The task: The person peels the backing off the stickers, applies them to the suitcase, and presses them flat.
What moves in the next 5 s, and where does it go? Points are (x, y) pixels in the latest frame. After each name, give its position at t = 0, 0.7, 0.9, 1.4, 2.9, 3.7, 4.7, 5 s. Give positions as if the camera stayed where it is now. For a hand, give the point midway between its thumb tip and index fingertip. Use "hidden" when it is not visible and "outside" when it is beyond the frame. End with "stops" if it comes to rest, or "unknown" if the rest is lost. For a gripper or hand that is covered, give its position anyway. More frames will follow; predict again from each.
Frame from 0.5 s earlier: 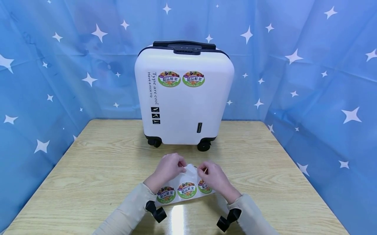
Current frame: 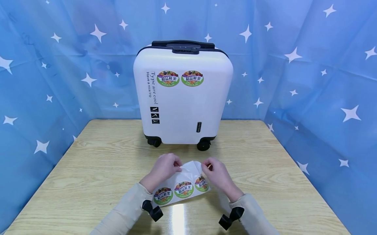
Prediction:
oval fruit sticker: (199, 166) (200, 166) (201, 165) (202, 164) (200, 154) (193, 153) (185, 152) (183, 155)
left hand: (187, 169) (181, 172) (181, 173) (181, 174) (184, 161) (190, 152) (184, 152) (183, 153)
right hand: (207, 166) (210, 165) (211, 164) (214, 162) (213, 154) (205, 153) (191, 163) (193, 162)

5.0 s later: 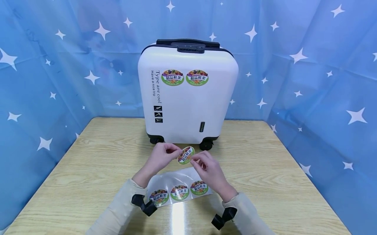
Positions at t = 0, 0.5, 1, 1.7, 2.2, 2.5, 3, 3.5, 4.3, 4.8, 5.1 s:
oval fruit sticker: (186, 155) (185, 160) (186, 163) (186, 163) (187, 159) (187, 155) (187, 152) (184, 150) (183, 141) (180, 136) (179, 131)
left hand: (186, 153) (184, 158) (186, 161) (186, 161) (185, 158) (184, 155) (183, 153) (180, 150) (177, 141) (175, 136) (174, 132)
right hand: (196, 162) (200, 159) (199, 160) (199, 164) (200, 161) (202, 157) (201, 154) (198, 152) (197, 141) (194, 136) (194, 132)

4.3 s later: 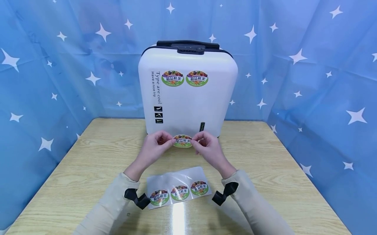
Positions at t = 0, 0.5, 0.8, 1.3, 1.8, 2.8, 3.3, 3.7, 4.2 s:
oval fruit sticker: (183, 141) (180, 137) (179, 132) (178, 126) (178, 120) (176, 107) (175, 100) (174, 97) (173, 95)
left hand: (178, 141) (175, 137) (174, 132) (173, 126) (173, 120) (172, 106) (170, 99) (170, 95) (169, 93)
right hand: (197, 141) (194, 137) (194, 132) (193, 126) (193, 120) (190, 106) (188, 99) (187, 96) (186, 95)

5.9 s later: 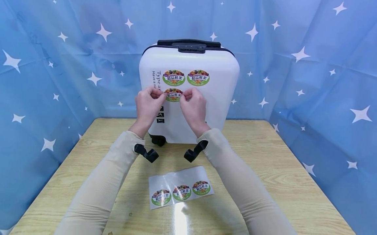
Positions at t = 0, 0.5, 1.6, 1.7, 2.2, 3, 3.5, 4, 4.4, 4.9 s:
left hand: (169, 94) (166, 96) (172, 96) (173, 98) (172, 96) (172, 100) (173, 95) (174, 104) (172, 111) (173, 119)
right hand: (187, 95) (189, 97) (180, 100) (180, 102) (183, 96) (184, 100) (183, 97) (181, 103) (184, 111) (186, 119)

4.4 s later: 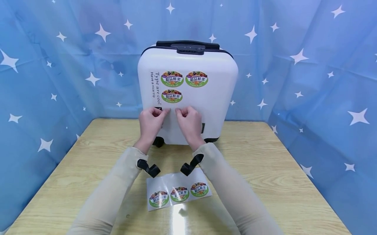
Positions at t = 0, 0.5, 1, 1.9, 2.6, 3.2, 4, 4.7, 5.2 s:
left hand: (171, 112) (172, 120) (171, 126) (170, 141) (162, 158) (160, 172) (153, 187) (156, 189) (157, 186)
right hand: (182, 112) (184, 120) (183, 124) (179, 140) (180, 154) (177, 168) (171, 184) (170, 200) (170, 198)

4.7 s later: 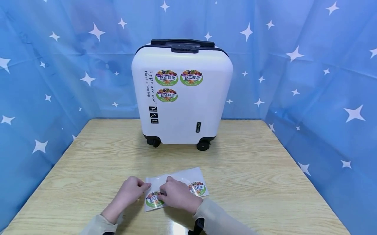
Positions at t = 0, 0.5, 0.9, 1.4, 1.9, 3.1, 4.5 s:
white sticker backing sheet: (176, 188) (178, 186) (181, 185) (184, 178) (184, 185) (186, 179) (183, 174)
oval fruit sticker: (156, 199) (158, 197) (161, 193) (164, 184) (163, 188) (167, 182) (170, 180)
left hand: (152, 189) (153, 186) (157, 180) (160, 174) (162, 176) (167, 174) (168, 172)
right hand: (166, 199) (166, 198) (168, 193) (168, 183) stops

